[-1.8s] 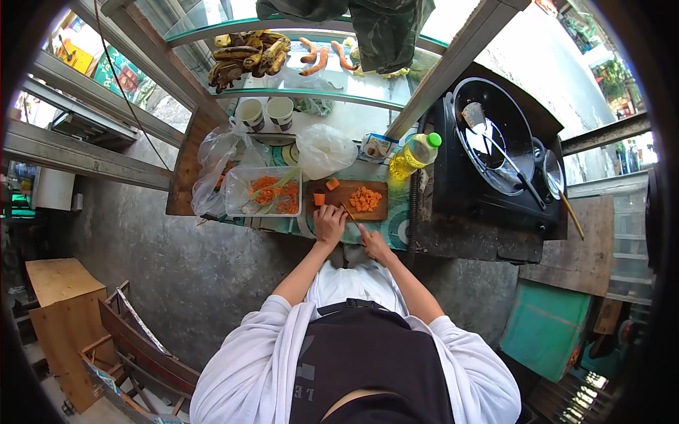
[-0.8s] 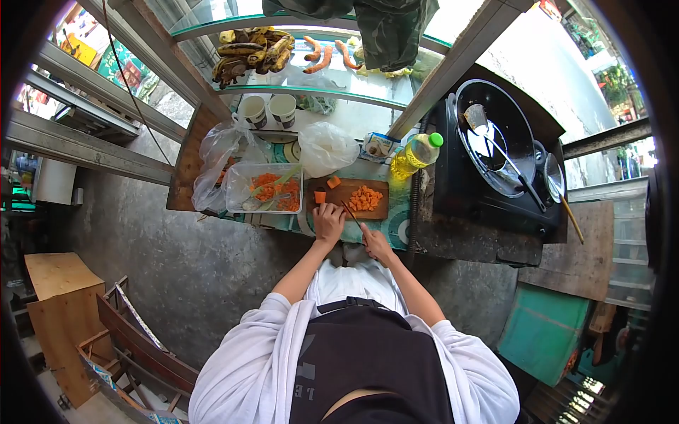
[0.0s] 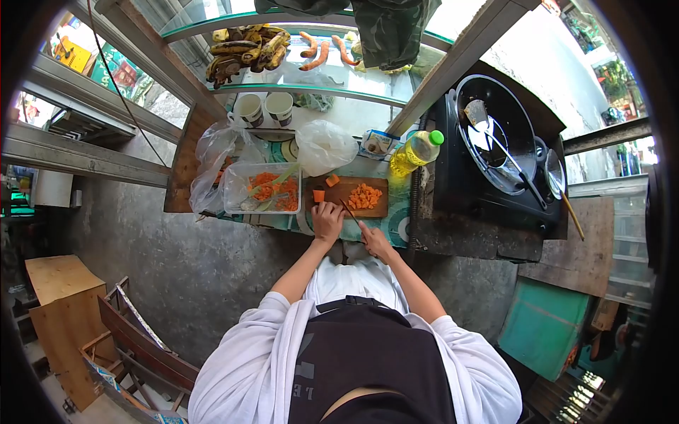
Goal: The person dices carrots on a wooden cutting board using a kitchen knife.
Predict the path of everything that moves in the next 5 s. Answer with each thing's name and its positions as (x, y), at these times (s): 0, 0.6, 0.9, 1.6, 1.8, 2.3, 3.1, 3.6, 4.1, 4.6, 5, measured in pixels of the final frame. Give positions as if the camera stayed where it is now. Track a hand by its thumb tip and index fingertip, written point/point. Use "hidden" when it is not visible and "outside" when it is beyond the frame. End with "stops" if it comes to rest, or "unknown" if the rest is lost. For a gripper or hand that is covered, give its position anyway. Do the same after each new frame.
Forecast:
small kitchen knife: (355, 219) (354, 218) (356, 219) (360, 220) (358, 220) (360, 222) (359, 222) (369, 214) (378, 215) (372, 226) (362, 212)
left hand: (344, 212)/(341, 207) (345, 212)/(341, 205) (345, 212)/(340, 205) (347, 211)/(340, 204) (346, 212)/(341, 204) (345, 212)/(342, 205) (346, 211)/(340, 204) (350, 207)/(345, 203) (368, 203)/(361, 197) (338, 184)/(337, 180) (327, 202)/(323, 185)
right hand: (360, 222)/(368, 241) (359, 222)/(368, 240) (360, 223)/(366, 244) (367, 222)/(371, 242) (364, 224)/(369, 244) (364, 225)/(371, 243) (363, 224)/(372, 244) (372, 218)/(379, 233) (381, 222)/(387, 227) (373, 227)/(375, 230) (368, 218)/(367, 226)

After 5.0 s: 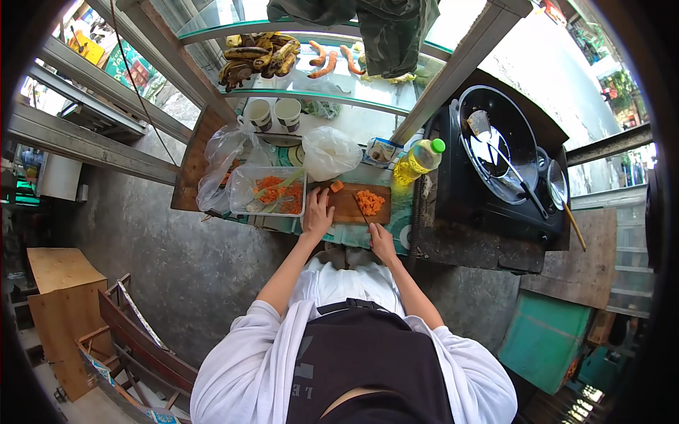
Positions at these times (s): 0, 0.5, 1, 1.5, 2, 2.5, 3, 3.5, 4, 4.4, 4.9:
small kitchen knife: (365, 218) (360, 226) (367, 226) (366, 227) (363, 228) (364, 232) (362, 231) (361, 231) (361, 229) (361, 229) (373, 241)
short carrot piece: (336, 185) (336, 185) (338, 185) (350, 206) stops
left hand: (331, 207)/(328, 190) (334, 209)/(330, 194) (338, 199)/(333, 183) (348, 212)/(346, 199) (348, 220)/(343, 204) (350, 216)/(346, 204) (349, 216)/(346, 205) (349, 216)/(346, 205) (350, 218)/(346, 204) (348, 218)/(355, 209) (349, 215)/(342, 204)
right hand: (371, 224)/(369, 232) (369, 232)/(367, 247) (375, 233)/(371, 248) (372, 236)/(369, 250) (367, 235)/(365, 250) (367, 234)/(366, 248) (365, 236)/(364, 247) (366, 234)/(366, 247) (365, 232)/(364, 241) (365, 231)/(367, 242) (377, 243)/(376, 255)

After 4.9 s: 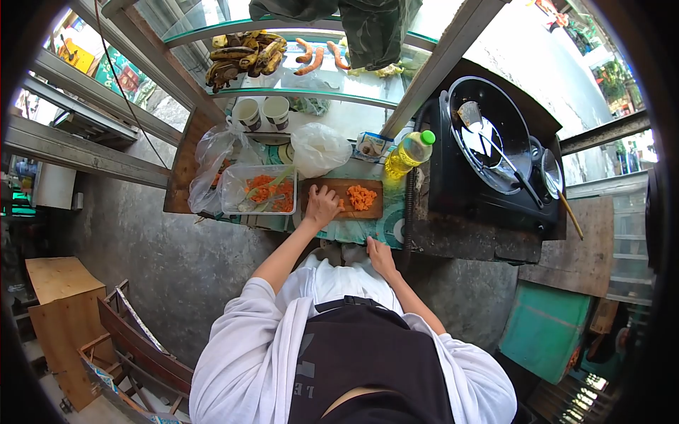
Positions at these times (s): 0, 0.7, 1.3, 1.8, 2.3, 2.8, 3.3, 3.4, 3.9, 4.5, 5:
small kitchen knife: (366, 236) (359, 229) stops
right hand: (371, 238)/(371, 250) (361, 231)/(360, 239) unknown

